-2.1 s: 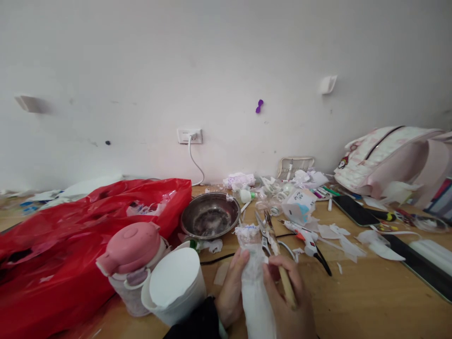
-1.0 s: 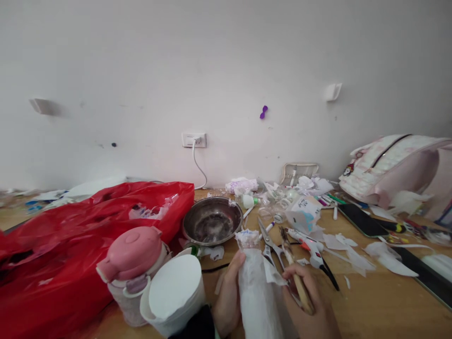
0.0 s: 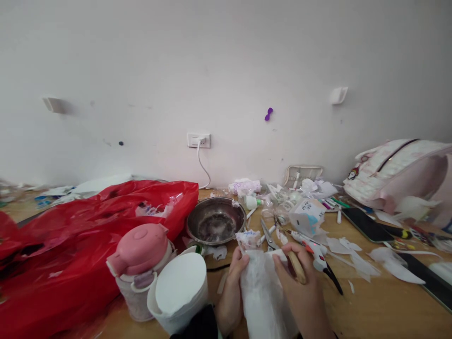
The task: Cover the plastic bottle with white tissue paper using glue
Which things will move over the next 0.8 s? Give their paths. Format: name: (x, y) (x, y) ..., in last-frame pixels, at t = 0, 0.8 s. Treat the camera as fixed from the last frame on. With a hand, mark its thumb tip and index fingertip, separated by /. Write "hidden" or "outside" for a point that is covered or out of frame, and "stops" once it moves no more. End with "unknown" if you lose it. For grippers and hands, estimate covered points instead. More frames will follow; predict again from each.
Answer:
tissue-covered plastic bottle: (259, 287) (248, 278)
wooden-handled paintbrush: (292, 258) (260, 285)
white tissue paper sheet: (266, 292) (249, 292)
right hand: (277, 255)/(281, 253) (243, 302)/(251, 276)

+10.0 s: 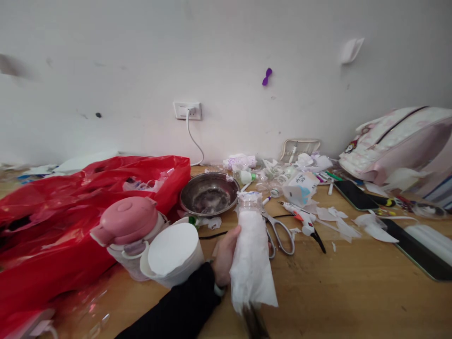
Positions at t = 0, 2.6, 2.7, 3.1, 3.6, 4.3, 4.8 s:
wooden-handled paintbrush: hidden hidden hidden (251, 301) (268, 217) (210, 194) (215, 192)

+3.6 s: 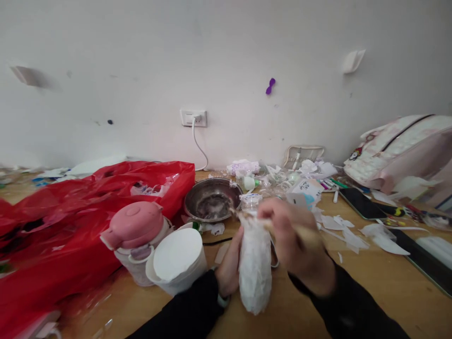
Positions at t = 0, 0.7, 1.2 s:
wooden-handled paintbrush: (272, 226) (215, 200) (220, 198)
right hand: (264, 224)/(253, 238) (208, 202)/(212, 205) (219, 189)/(224, 201)

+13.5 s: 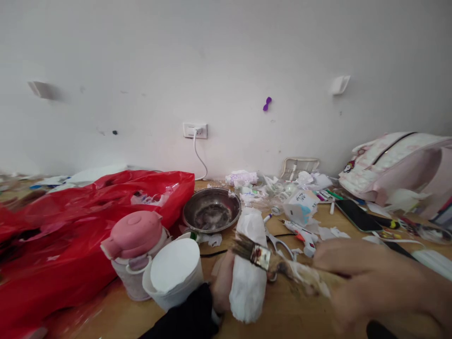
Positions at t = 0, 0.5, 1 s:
wooden-handled paintbrush: (290, 269) (305, 244) (300, 250)
left hand: (239, 240)/(261, 254) (240, 241)/(270, 263) (240, 239)/(271, 256)
right hand: (338, 316)/outside (333, 257)/(335, 285) (323, 263)/(325, 290)

